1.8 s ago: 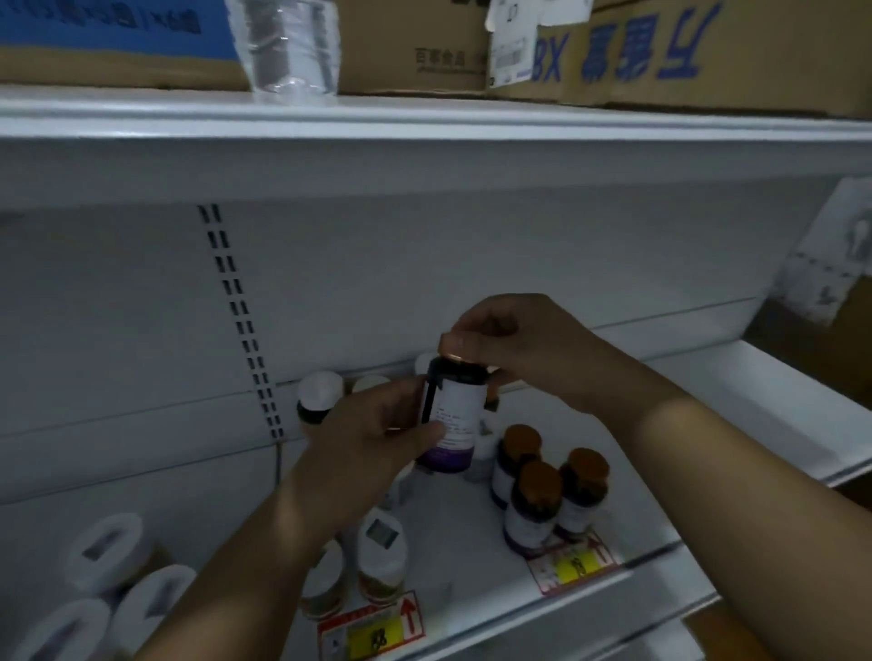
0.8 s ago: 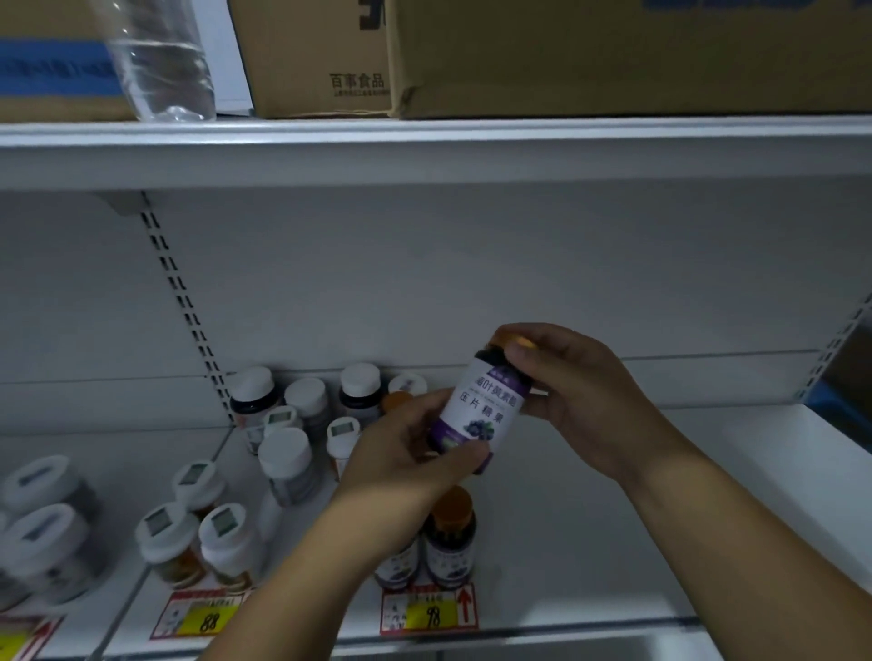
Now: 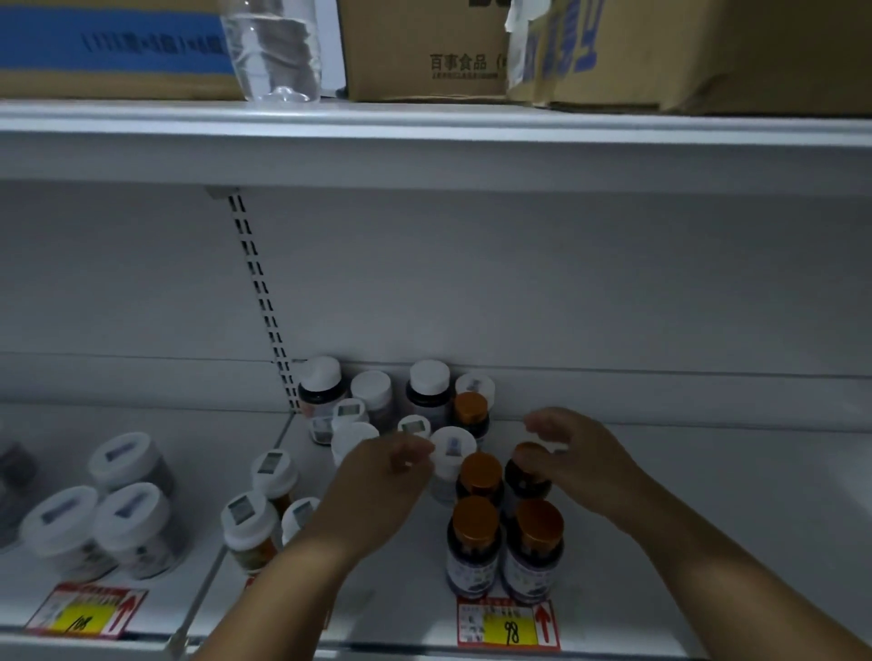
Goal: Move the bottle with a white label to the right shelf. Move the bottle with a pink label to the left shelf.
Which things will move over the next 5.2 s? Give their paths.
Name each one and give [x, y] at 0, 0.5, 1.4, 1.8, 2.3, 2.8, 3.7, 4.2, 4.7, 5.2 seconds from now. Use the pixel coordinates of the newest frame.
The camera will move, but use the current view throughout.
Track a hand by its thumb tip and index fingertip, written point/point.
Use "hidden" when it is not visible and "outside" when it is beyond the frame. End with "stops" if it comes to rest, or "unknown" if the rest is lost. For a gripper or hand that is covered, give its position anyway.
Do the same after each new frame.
white bottle with white label and lid sticker: [451, 461] [438, 464] [250, 403] [171, 455] [167, 468] [167, 468] [167, 468] [167, 468] [167, 468] hidden
white bottle with white label and plain lid: [354, 444] [354, 444] [354, 444] [354, 444] [339, 465] [279, 413] [147, 396] [150, 424] stops
dark bottle with pink label and white cap: [322, 397] [322, 397] [322, 397] [322, 397] [322, 397] [322, 397] [322, 397] [322, 397] [271, 369] outside
left hand: [428, 457]/[439, 447] [369, 437]/[382, 430] [248, 443]/[252, 399] [100, 427]/[105, 402] [114, 430]/[123, 411] [209, 449]/[210, 413] [90, 415]/[108, 408] [128, 438]/[134, 417] [60, 409]/[38, 375] outside
right hand: [512, 454]/[513, 424] [431, 442]/[453, 434] [261, 365]/[254, 349] [157, 469]/[188, 446] [292, 424]/[315, 405] [291, 393]/[281, 364] [140, 407]/[161, 368] [170, 411]/[193, 377] [262, 346]/[276, 321] outside

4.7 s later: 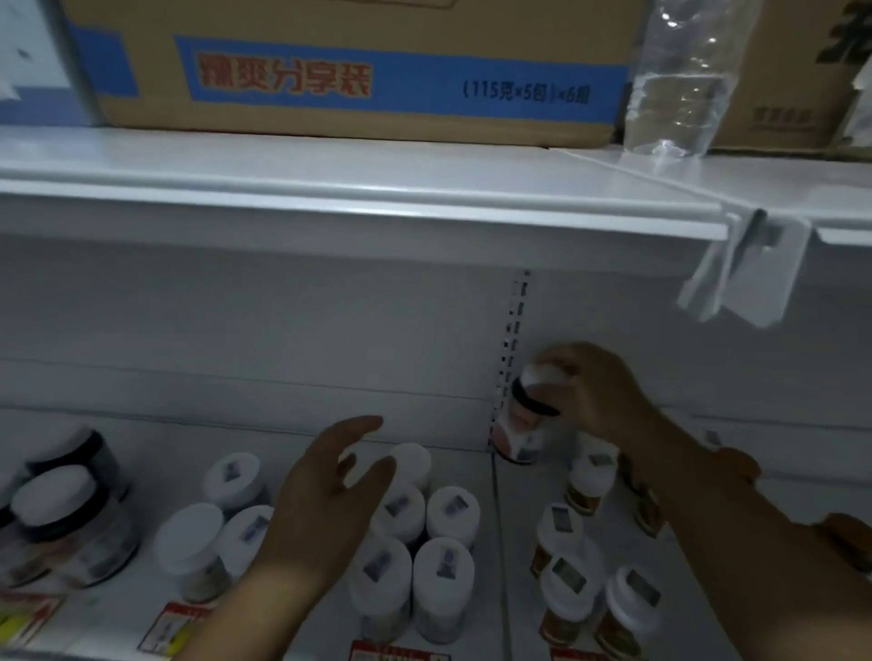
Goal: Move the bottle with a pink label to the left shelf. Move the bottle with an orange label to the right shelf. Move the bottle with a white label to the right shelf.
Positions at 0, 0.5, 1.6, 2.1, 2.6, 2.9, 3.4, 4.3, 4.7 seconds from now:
dark bottle with pink label and white cap: [529, 413] [203, 422] hidden hidden hidden hidden hidden hidden hidden
small white bottle with orange label: [665, 500] [665, 500] [665, 500] [662, 507] [634, 484] [624, 516] [606, 547] [614, 546] [614, 546]
small white bottle with orange label: [591, 480] [591, 480] [591, 480] [591, 480] [591, 480] [591, 480] [591, 480] [576, 458] [565, 487]
left hand: [392, 457]/[389, 422] [241, 476]/[218, 396] unknown
right hand: [528, 390]/[531, 363] [247, 383]/[225, 348] [337, 442]/[348, 415] [659, 466]/[671, 456] [651, 458]/[642, 426] [636, 499]/[617, 455] [601, 528]/[584, 501] [585, 448]/[581, 426] [567, 489]/[563, 473]

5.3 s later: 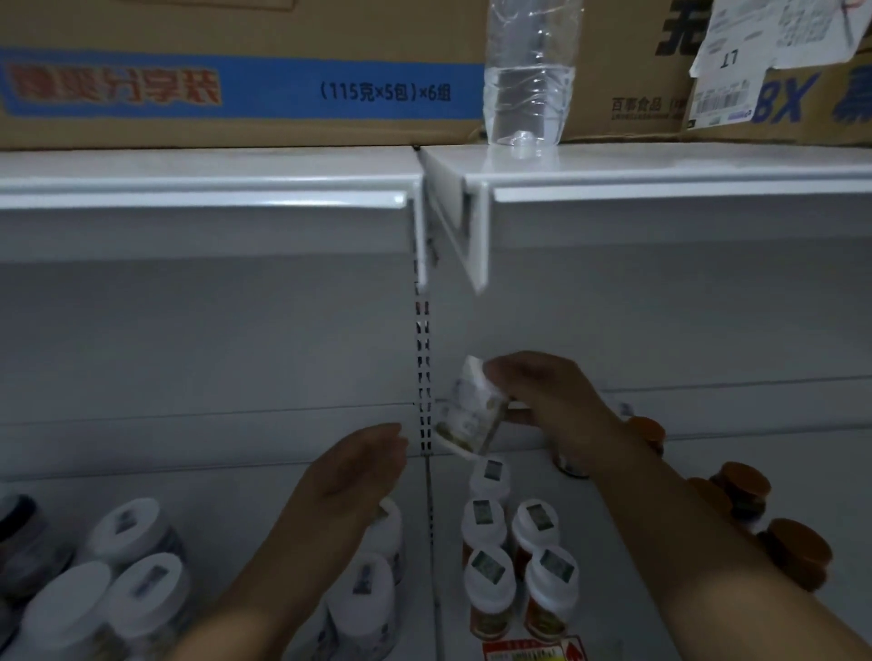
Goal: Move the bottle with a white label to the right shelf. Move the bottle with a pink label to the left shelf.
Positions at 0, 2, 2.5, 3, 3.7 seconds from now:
dark bottle with purple label and orange cap: [643, 438] [643, 438] [634, 460] [672, 461] [657, 496]
right hand: [485, 370]/[484, 378] [391, 436]/[400, 428] [640, 427]/[652, 437] [668, 427]/[674, 431] [566, 410]/[586, 382]

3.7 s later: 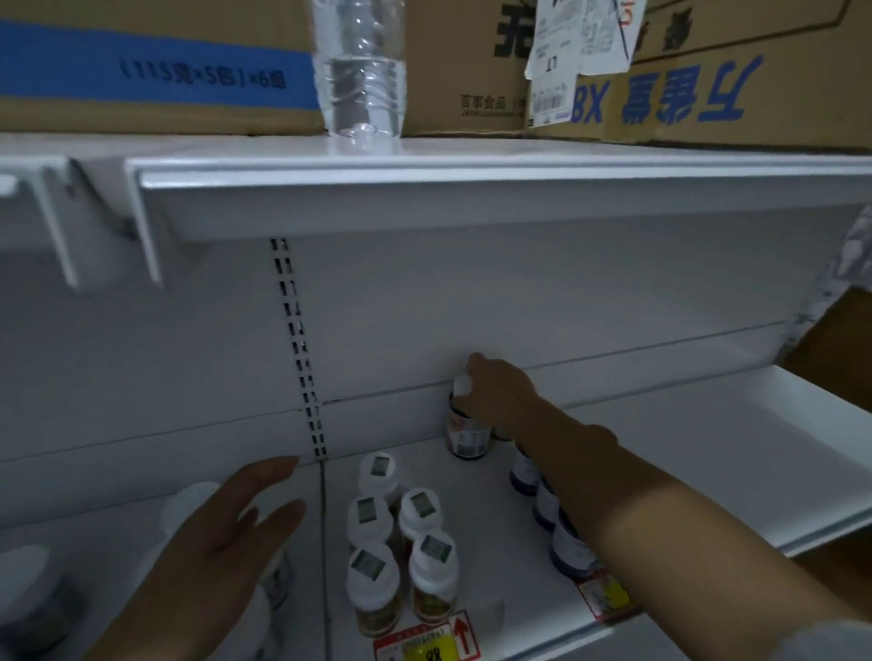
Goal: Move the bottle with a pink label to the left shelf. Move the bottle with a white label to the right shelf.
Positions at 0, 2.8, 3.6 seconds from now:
dark bottle with pink label and white cap: [467, 418] outside outside
white jar with white and gold label, lid sticker: hidden [411, 394] outside
left hand: [302, 509]/[311, 469] [39, 512]/[69, 479] outside
right hand: [450, 397]/[468, 368] [394, 372]/[419, 372] outside

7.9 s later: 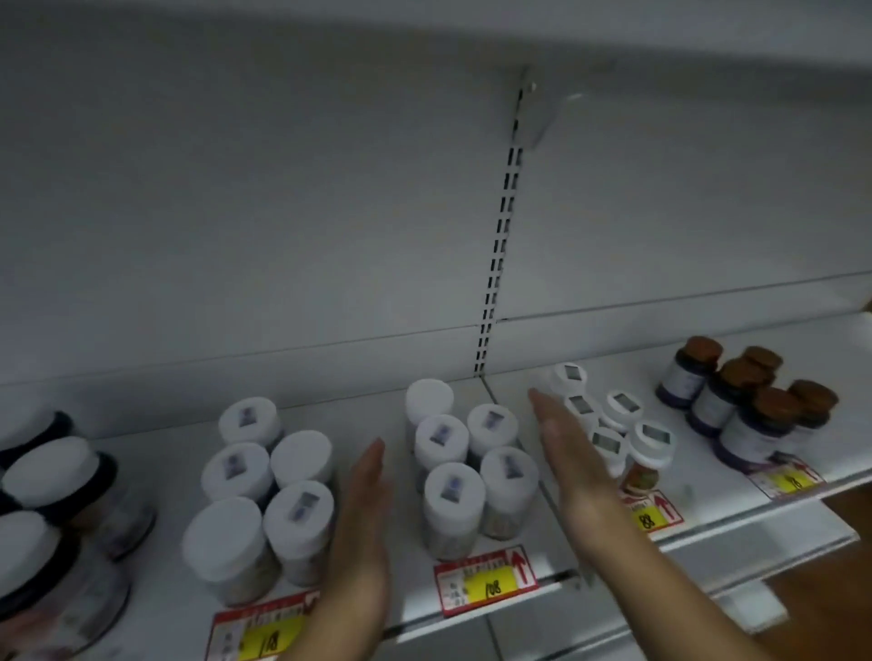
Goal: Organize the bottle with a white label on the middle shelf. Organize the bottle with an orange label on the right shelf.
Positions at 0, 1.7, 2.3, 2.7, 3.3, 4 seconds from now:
small white bottle with orange label: [606, 451] [606, 451] [606, 451] [606, 451] [606, 451] [622, 462]
left hand: [374, 463]/[377, 432] [560, 424]/[556, 394] [647, 462]/[659, 411] [421, 456]/[429, 434] [561, 439]/[559, 407] [606, 408]/[577, 400]
right hand: [541, 408]/[525, 390] [685, 315]/[658, 306] [724, 390]/[712, 359] [511, 432]/[495, 403] [744, 370]/[707, 341] [643, 378]/[620, 364]

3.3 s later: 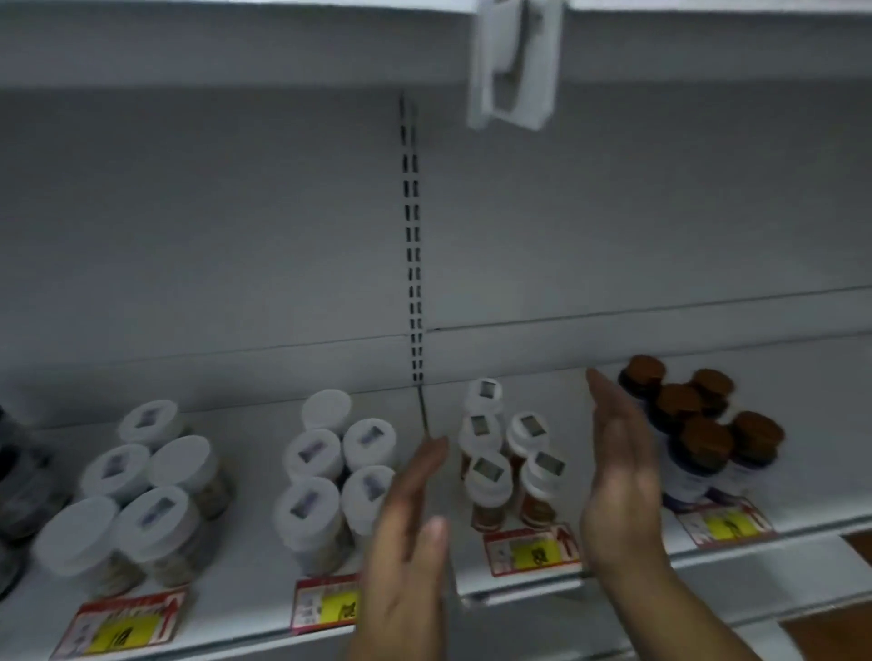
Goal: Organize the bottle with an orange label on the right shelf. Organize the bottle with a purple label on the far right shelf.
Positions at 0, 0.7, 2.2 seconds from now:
small white bottle with orange label: [527, 439] [531, 438] [562, 439]
small white bottle with orange label: [480, 438] [488, 438] [528, 436]
small white bottle with orange label: [488, 491] [504, 492] [534, 490]
small white bottle with orange label: [541, 487] [546, 488] [572, 489]
left hand: [435, 463]/[442, 427] [492, 433]/[483, 420] [697, 402]/[657, 392]
right hand: [605, 404]/[584, 367] [553, 401]/[539, 383] [745, 395]/[690, 388]

